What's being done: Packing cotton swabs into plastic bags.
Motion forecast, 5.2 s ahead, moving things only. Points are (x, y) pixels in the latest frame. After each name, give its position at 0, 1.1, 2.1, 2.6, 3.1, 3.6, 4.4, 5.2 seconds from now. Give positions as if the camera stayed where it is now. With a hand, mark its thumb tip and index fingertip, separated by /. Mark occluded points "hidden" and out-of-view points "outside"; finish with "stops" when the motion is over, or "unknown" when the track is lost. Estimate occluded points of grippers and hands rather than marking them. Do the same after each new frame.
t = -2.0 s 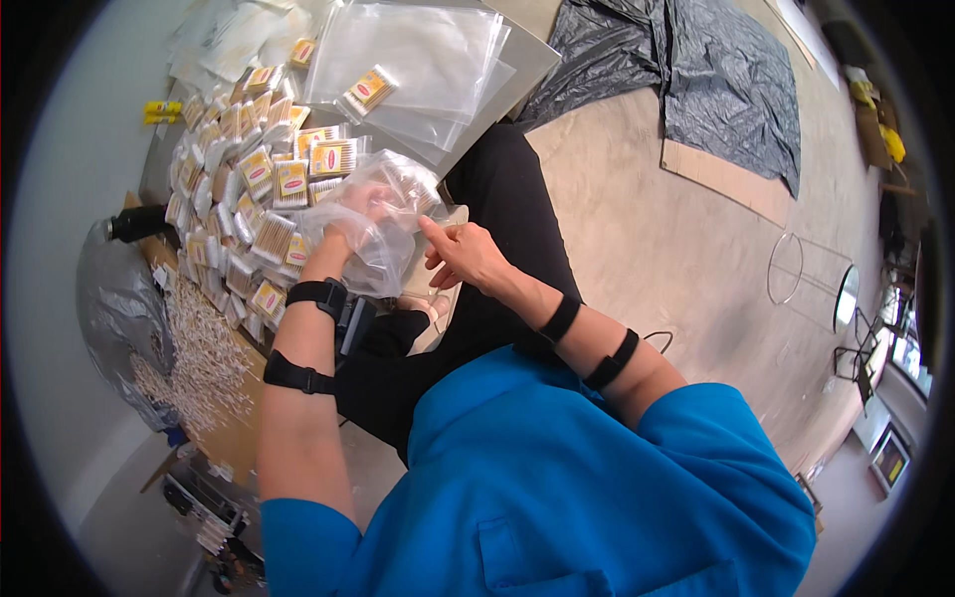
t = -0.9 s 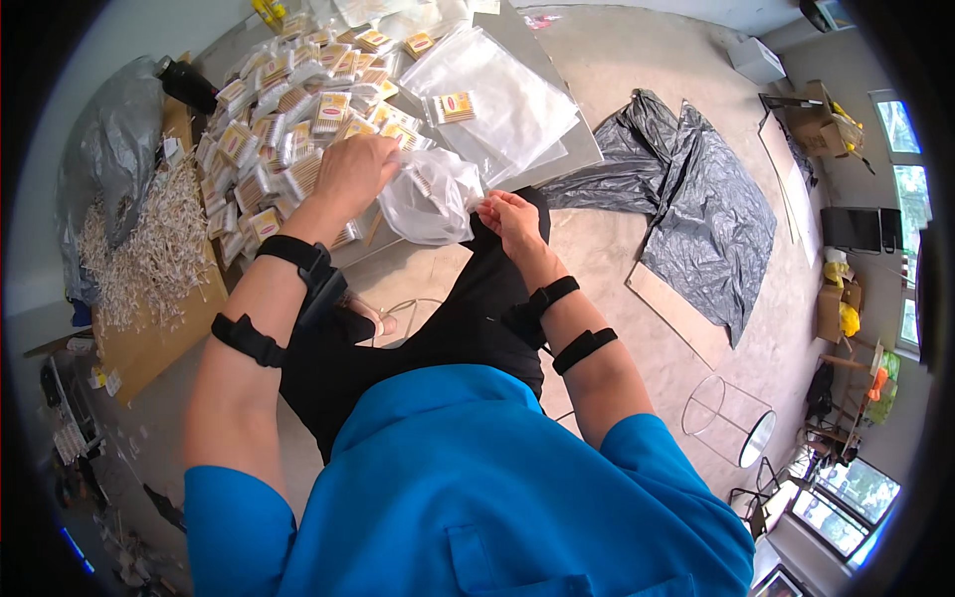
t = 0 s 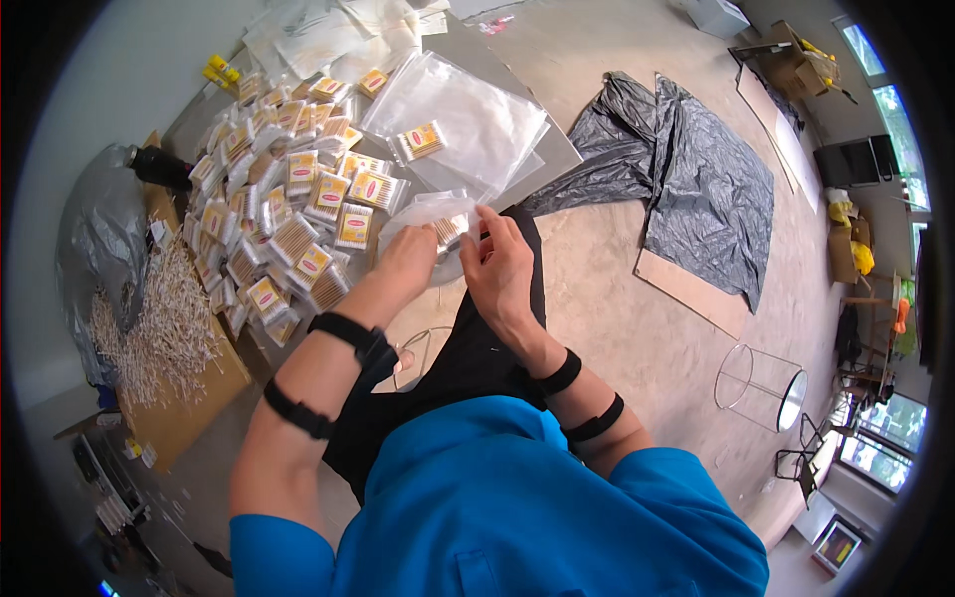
clear plastic zip bag: (425, 231) (420, 237) (424, 237) (428, 229) (425, 232) (419, 228) (432, 234) (452, 230)
cotton swab pack with yellow label: (446, 231) (433, 214) (432, 209) (427, 225) (420, 216) (410, 220) (436, 222) (418, 218)
left hand: (419, 253)/(428, 237) (422, 251)/(416, 200) (434, 243)/(433, 233) (443, 232)/(439, 211) (445, 216)/(427, 192) (425, 216)/(421, 203) (443, 261)/(458, 242) (447, 264)/(431, 240)
right hand: (470, 240)/(482, 210) (433, 296)/(447, 285) (427, 293)/(433, 284) (443, 275)/(453, 266) (426, 292)/(434, 285) (439, 275)/(444, 271) (469, 216)/(476, 210) (449, 238)/(455, 221)

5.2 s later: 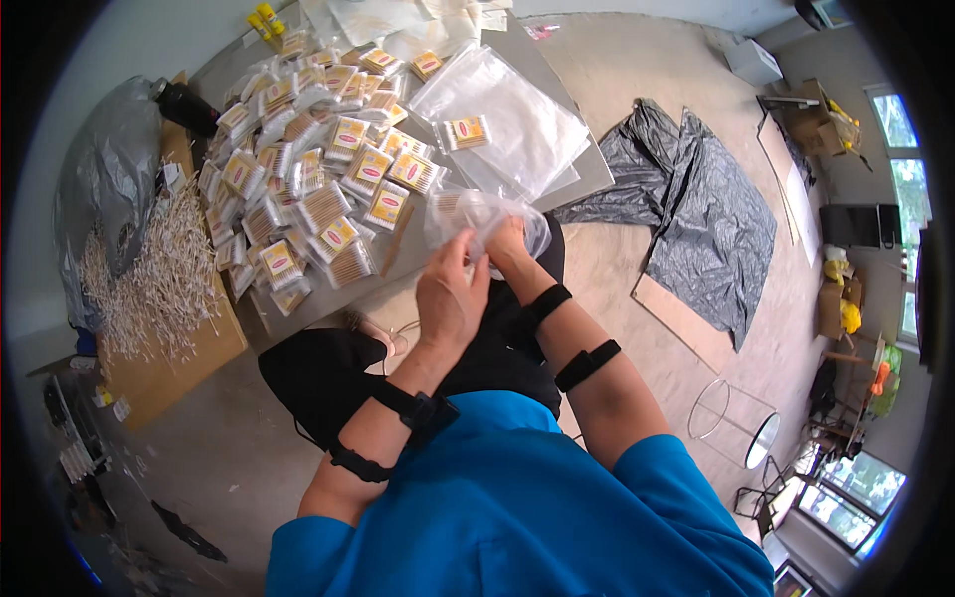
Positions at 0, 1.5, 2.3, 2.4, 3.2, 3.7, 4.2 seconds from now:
clear plastic zip bag: (483, 225) (496, 202) (505, 217) (506, 217) (500, 216) (491, 217) (497, 210)
cotton swab pack with yellow label: (452, 207) (477, 200) (473, 206) (474, 206) (461, 205) stops
left hand: (481, 258)/(470, 232) (501, 247)/(497, 248) (477, 247)/(459, 211) (480, 248)/(461, 210) (482, 252)/(465, 219) (471, 255)/(457, 222) (558, 250)/(530, 257)
right hand: (474, 232)/(481, 216) (467, 218)/(487, 186) (489, 213)/(485, 193) (486, 213)/(483, 194) (485, 215)/(477, 197) (476, 218)/(469, 203) (489, 229)/(464, 224)

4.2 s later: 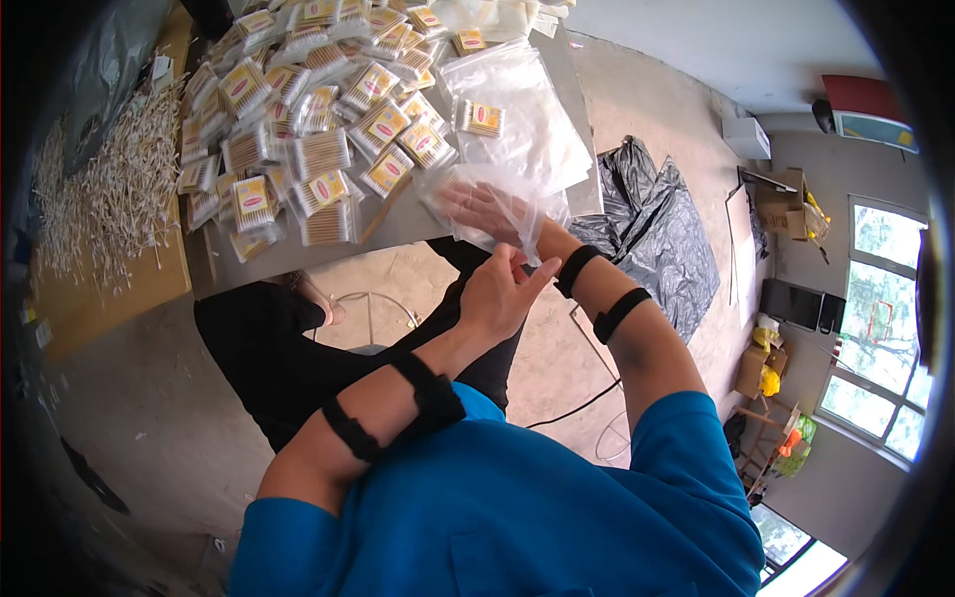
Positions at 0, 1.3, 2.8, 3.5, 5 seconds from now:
clear plastic zip bag: (495, 207) (494, 206) (480, 210) (478, 207) (467, 218)
left hand: (557, 266)/(518, 263) (539, 241)/(540, 266) (537, 242)/(539, 259) (532, 250)/(533, 262) (449, 243)/(457, 260)
right hand: (475, 223)/(451, 211) (457, 200)/(448, 199) (452, 192)/(437, 197) (439, 200)/(435, 198) (459, 219)/(452, 217)

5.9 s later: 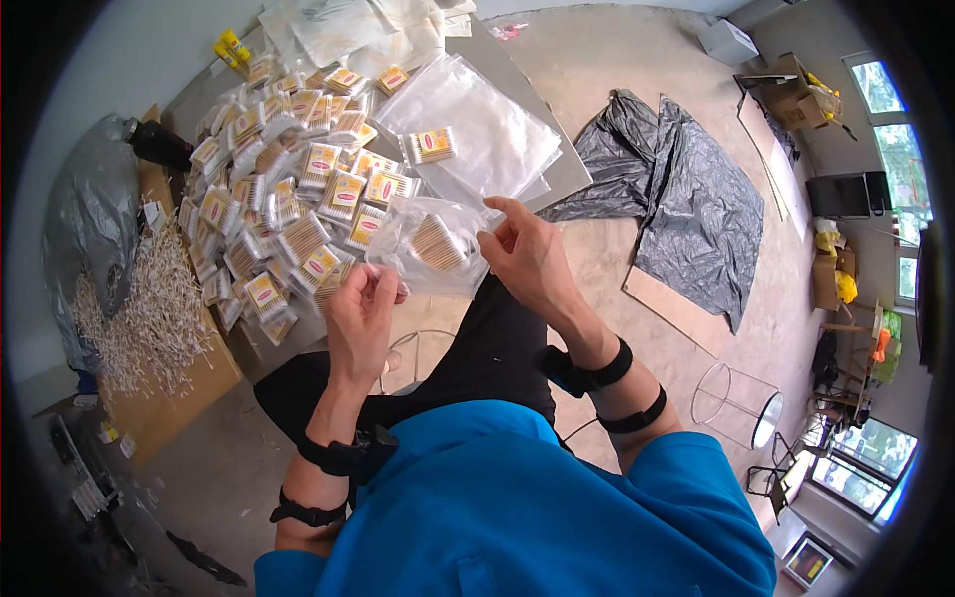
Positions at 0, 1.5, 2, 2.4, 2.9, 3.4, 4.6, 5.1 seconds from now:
clear plastic zip bag: (431, 245) (432, 244) (429, 244) (452, 192) (478, 133) (484, 151) (454, 231) (438, 222)
cotton swab pack with yellow label: (436, 243) (417, 240) (419, 264) (398, 234) (429, 195) (447, 212) (451, 220) (449, 220)
left hand: (392, 271)/(395, 285) (420, 267)/(425, 273) (434, 302)/(445, 293) (371, 264)/(411, 238) (281, 259)/(362, 174) (264, 293)/(359, 191) (430, 260)/(414, 245) (428, 251)/(391, 223)
right hand: (487, 237)/(491, 207) (480, 242)/(487, 215) (460, 203)/(462, 200) (530, 87)/(507, 87) (859, 75)/(773, 20) (793, 64)/(738, 20) (505, 145)/(504, 138) (441, 173)/(426, 138)

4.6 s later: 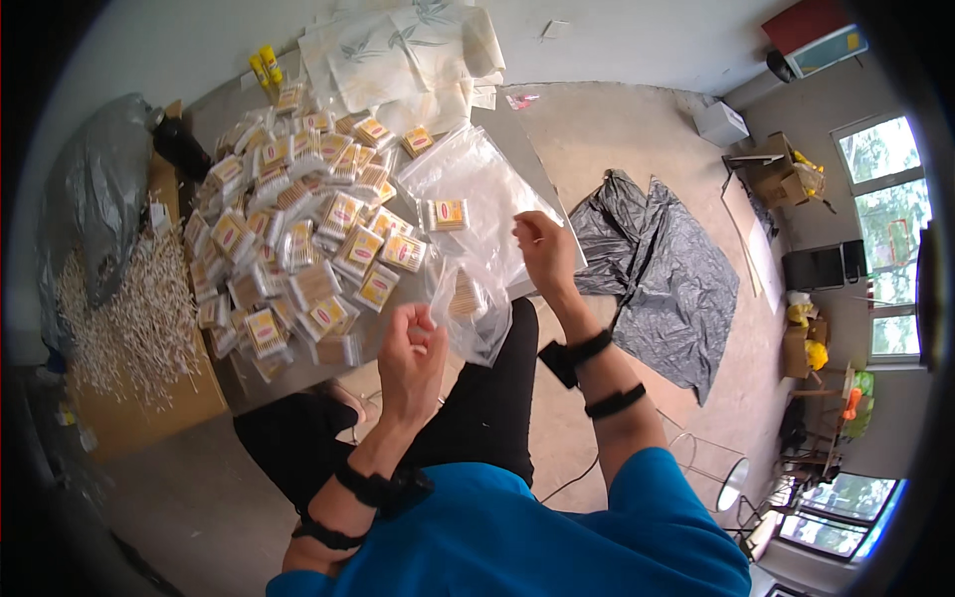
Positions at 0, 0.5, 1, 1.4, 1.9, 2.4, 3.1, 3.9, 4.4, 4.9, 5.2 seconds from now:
clear plastic zip bag: (469, 306) (457, 296) (464, 294) (469, 305) (478, 302) (473, 302) (475, 296) (474, 294) (472, 287) (477, 283) (475, 278)
cotton swab pack with yellow label: (446, 215) (435, 217) (513, 219) (467, 283) hidden hidden hidden hidden hidden hidden hidden
left hand: (444, 330)/(429, 313) (446, 322)/(412, 291) (441, 291)/(428, 274) (437, 287)/(434, 275) (452, 302)/(448, 286) (449, 304)/(445, 285) (456, 310)/(454, 293) (447, 299)/(444, 283) (462, 297)/(452, 277) (483, 314)/(480, 293) (480, 327)/(477, 308)
right hand: (518, 228)/(517, 221) (448, 241)/(439, 205) (518, 239)/(491, 215) (474, 306)/(457, 285) (467, 299)/(463, 291) (458, 290)/(451, 286) (449, 281)/(450, 276) (455, 291)/(455, 289) (453, 276)/(448, 270) (449, 284)/(437, 261) (451, 290)/(442, 265)

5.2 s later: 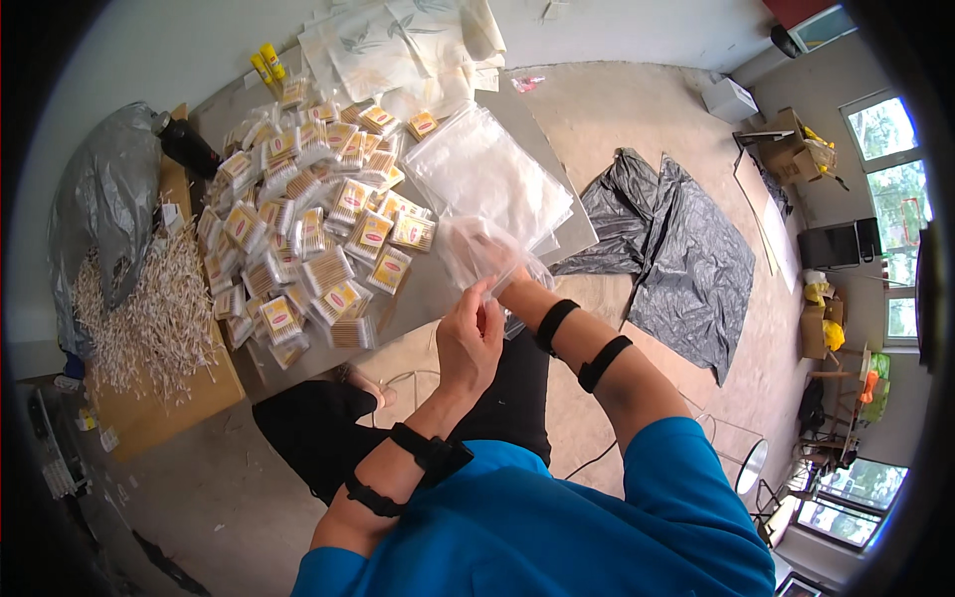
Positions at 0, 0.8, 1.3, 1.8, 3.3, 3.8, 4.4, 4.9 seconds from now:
clear plastic zip bag: (489, 254) (480, 262) (497, 256) (448, 259) (421, 273) (429, 277) (435, 277) (437, 276)
left hand: (494, 301)/(491, 282) (466, 295)/(464, 272) (510, 294)/(516, 280) (447, 273)/(456, 258) (456, 251)/(453, 232) (453, 257)/(449, 240) (449, 254)/(448, 244) (452, 266)/(452, 254)
right hand: (466, 268)/(457, 243) (481, 299)/(467, 279) (487, 307)/(514, 284) (468, 330)/(501, 287) (475, 269)/(473, 242) (464, 297)/(459, 326) (471, 304)/(461, 320) (480, 293)/(473, 308)

